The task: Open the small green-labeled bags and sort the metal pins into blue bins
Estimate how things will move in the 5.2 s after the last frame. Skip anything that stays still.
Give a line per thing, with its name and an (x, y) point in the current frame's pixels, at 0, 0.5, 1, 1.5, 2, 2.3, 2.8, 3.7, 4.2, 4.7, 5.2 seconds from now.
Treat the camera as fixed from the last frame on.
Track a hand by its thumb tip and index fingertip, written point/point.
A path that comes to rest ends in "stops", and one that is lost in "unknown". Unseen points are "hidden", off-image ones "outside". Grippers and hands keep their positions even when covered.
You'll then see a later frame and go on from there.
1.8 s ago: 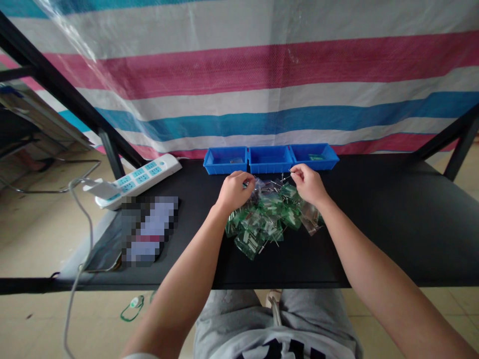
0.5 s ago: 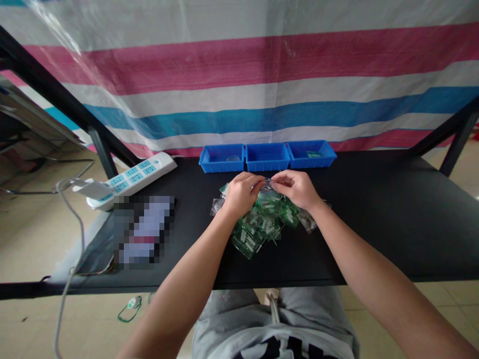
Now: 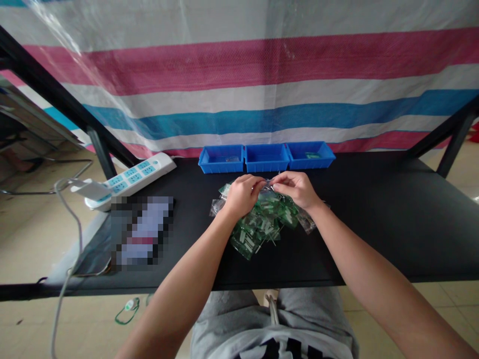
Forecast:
thin metal pin: (268, 181) (270, 176) (285, 160) (271, 158) (271, 158) (271, 158) (271, 158) hidden hidden hidden hidden
thin metal pin: hidden hidden hidden hidden hidden (279, 176) (277, 174) (268, 179) (268, 175) (268, 177) (277, 155)
left hand: (264, 183)/(265, 183) (264, 181)/(262, 175) (250, 170)/(252, 170) (249, 175)/(250, 179) (251, 181)/(252, 181) (251, 180)/(251, 181) (260, 181)/(260, 174) (263, 179)/(261, 184) (263, 175)/(258, 186) (261, 176)/(260, 180) (251, 169)/(250, 166)
right hand: (272, 187)/(272, 185) (276, 179)/(276, 177) (283, 168)/(280, 155) (282, 176)/(279, 177) (283, 177)/(280, 176) (282, 178)/(279, 178) (279, 176)/(277, 178) (272, 180)/(271, 185) (276, 176)/(270, 177) (274, 184)/(270, 178) (278, 178)/(276, 161)

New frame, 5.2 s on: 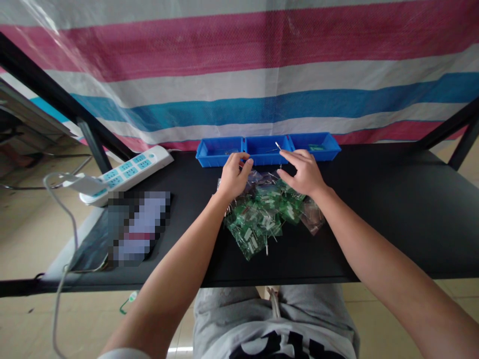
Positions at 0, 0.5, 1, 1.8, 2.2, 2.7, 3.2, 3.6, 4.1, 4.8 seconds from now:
small clear plastic bag: hidden hidden hidden (259, 174) (267, 177) (267, 173) (266, 166) (227, 145) (233, 151) (233, 151)
left hand: (251, 162)/(250, 159) (252, 168)/(253, 162) (256, 178)/(253, 173) (256, 173)/(258, 170) (268, 176)/(270, 173) (261, 171)/(265, 174) (261, 168)/(259, 161) (235, 159)/(230, 146) (242, 165)/(237, 152) (249, 192)/(261, 182)
right hand: (279, 171)/(278, 154) (281, 172)/(284, 149) (284, 167)/(284, 160) (277, 172)/(275, 168) (268, 180)/(268, 185) (270, 181)/(266, 173) (273, 170)/(274, 179) (271, 179)/(272, 182) stops

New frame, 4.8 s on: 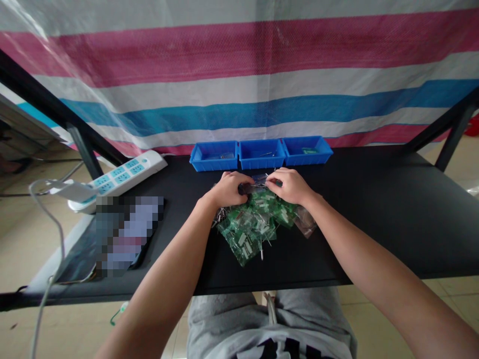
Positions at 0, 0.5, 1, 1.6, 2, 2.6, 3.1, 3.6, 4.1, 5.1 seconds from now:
small clear plastic bag: (256, 182) (253, 177) (259, 176) (262, 177) (262, 176) (247, 157) (226, 156) (226, 156) hidden hidden
left hand: (243, 196)/(255, 186) (247, 176)/(248, 170) (263, 180)/(255, 168) (259, 180)/(257, 182) (260, 179)/(257, 179) (243, 167)/(245, 159) (227, 170)/(223, 152) (246, 178)/(251, 174) (252, 176)/(259, 176) (251, 175)/(256, 180)
right hand: (267, 183)/(266, 185) (266, 182)/(264, 180) (267, 178)/(266, 180) (270, 187)/(268, 178) (265, 180)/(264, 176) (270, 169)/(270, 181) (264, 178)/(266, 185) (264, 193)/(260, 186) (263, 183)/(263, 189) (265, 184)/(262, 179)

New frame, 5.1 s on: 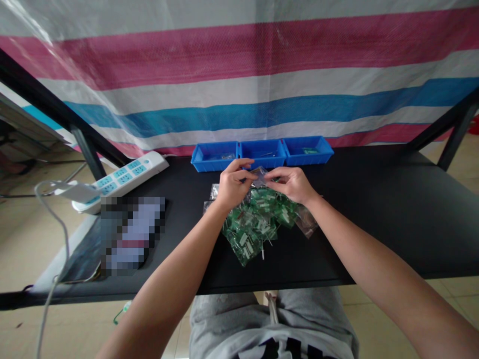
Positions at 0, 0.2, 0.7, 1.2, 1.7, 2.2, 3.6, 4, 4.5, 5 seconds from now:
small clear plastic bag: (259, 176) (262, 178) (264, 176) (259, 153) (224, 155) stops
left hand: (252, 175)/(257, 180) (254, 179)/(261, 185) (259, 177)/(258, 160) (255, 174)/(256, 159) (241, 170)/(221, 146) (238, 172)/(228, 153) (260, 187)/(257, 181) (259, 176)/(259, 182) (263, 180)/(264, 180) (252, 173)/(260, 176)
right hand: (266, 184)/(263, 180) (267, 181)/(265, 177) (266, 176)/(269, 181) (273, 166)/(273, 168) (270, 172)/(270, 173) (270, 175)/(270, 177) (266, 187)/(262, 185) (266, 183)/(263, 174) (268, 175)/(269, 175) (265, 186)/(262, 176)

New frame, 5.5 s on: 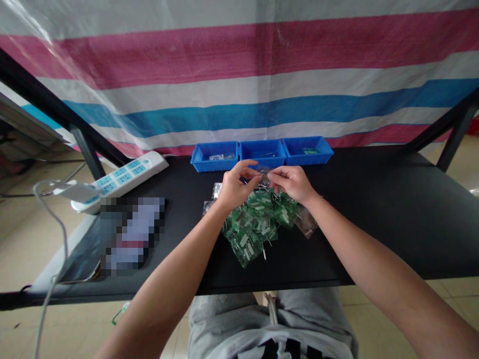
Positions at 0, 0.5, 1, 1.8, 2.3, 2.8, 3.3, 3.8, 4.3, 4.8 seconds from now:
small clear plastic bag: (263, 177) (230, 150) (229, 156) hidden hidden hidden hidden hidden hidden hidden
small green-labeled bag: hidden hidden hidden (282, 188) (279, 187) (275, 168) (263, 174) (266, 179) (266, 173) (265, 167)
left hand: (260, 177)/(258, 165) (234, 164)/(230, 150) (238, 170)/(226, 151) (234, 176)/(246, 169) (240, 179)/(251, 177) (253, 177)/(256, 174) (262, 178)/(257, 176) (252, 177)/(256, 182) (259, 177)/(255, 159) (259, 180)/(262, 167)
right hand: (267, 175)/(268, 181) (267, 175)/(268, 181) (266, 180)/(266, 184) (281, 189)/(272, 188) (277, 193)/(273, 187) (282, 165)/(279, 164) (270, 180)/(271, 173) (271, 180)/(274, 180) (270, 174)/(274, 175) (274, 169)/(274, 170)

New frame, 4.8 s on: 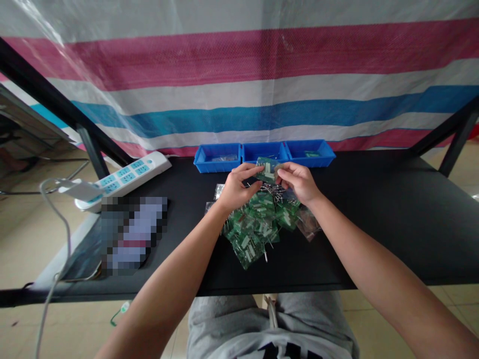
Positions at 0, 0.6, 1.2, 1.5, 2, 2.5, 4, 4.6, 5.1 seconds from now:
small green-labeled bag: (268, 170) (237, 143) (272, 165) (295, 156) (307, 149) (313, 154) stops
left hand: (261, 182)/(265, 169) (248, 175)/(240, 149) (262, 184)/(263, 169) (259, 181)/(259, 170) (257, 180)/(259, 174) (253, 181)/(259, 179) (265, 181)/(261, 179) (257, 178)/(258, 178) (250, 177)/(257, 182)
right hand: (277, 171)/(277, 172) (270, 179)/(270, 174) (284, 167)/(281, 165) (303, 158)/(302, 152) (309, 157)/(310, 149) (288, 173)/(286, 172) (270, 176)/(278, 190) (268, 183)/(267, 173) (269, 184)/(266, 169)

